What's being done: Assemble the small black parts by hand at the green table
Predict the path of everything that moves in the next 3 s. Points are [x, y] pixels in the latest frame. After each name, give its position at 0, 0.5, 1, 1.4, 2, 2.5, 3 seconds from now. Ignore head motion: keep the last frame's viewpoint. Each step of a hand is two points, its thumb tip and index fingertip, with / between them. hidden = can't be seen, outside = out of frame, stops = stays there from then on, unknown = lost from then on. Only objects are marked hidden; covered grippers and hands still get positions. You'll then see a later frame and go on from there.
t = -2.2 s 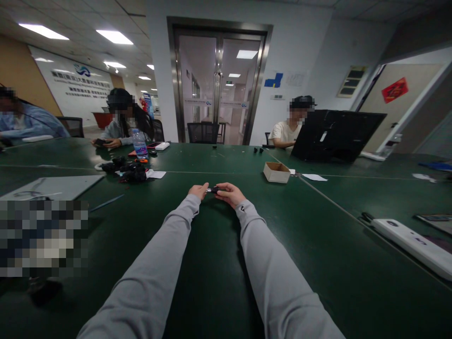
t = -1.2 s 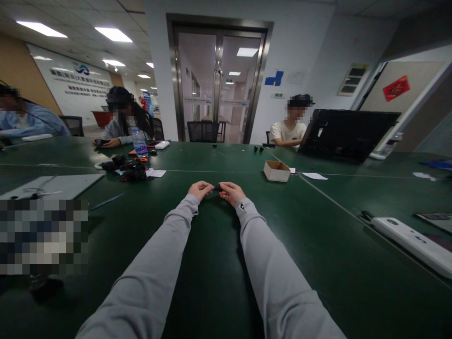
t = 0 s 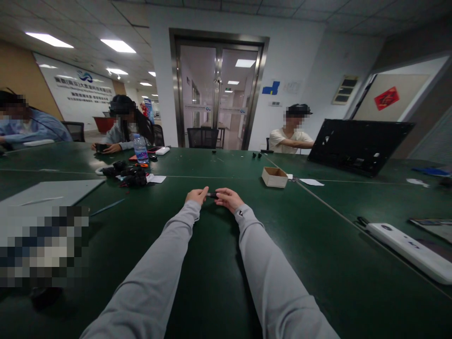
left hand: [208, 187]/[205, 200] [213, 190]/[208, 200] [211, 190]/[208, 201] [209, 188]/[207, 200] [209, 188]/[207, 200] [210, 188]/[208, 197] [214, 195]/[211, 191]

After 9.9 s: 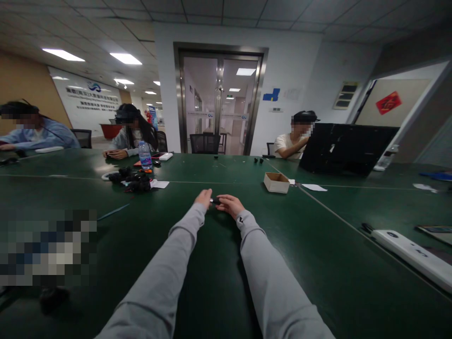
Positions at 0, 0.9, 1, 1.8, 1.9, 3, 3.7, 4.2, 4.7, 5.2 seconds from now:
left hand: [212, 192]/[213, 196] [209, 198]/[213, 196] stops

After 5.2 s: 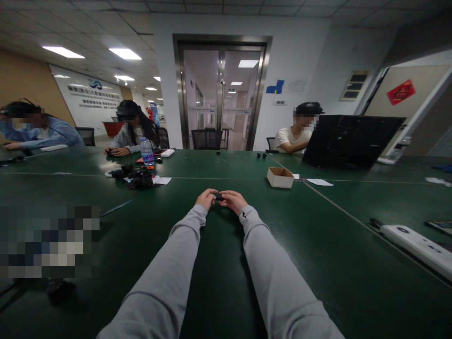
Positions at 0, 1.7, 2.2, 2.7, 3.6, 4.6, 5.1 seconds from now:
small black plastic part: [61, 291] hidden [99, 263] [149, 232] [212, 193] [218, 195] [219, 195]
small black plastic part: [219, 196] [322, 251] [360, 267] [367, 265] [378, 260] stops
right hand: [222, 196]/[221, 193] [330, 247]/[318, 241] [360, 261]/[357, 258] [359, 258]/[361, 256] [335, 201]/[355, 169] [220, 195]/[223, 189] [223, 191]/[221, 189]

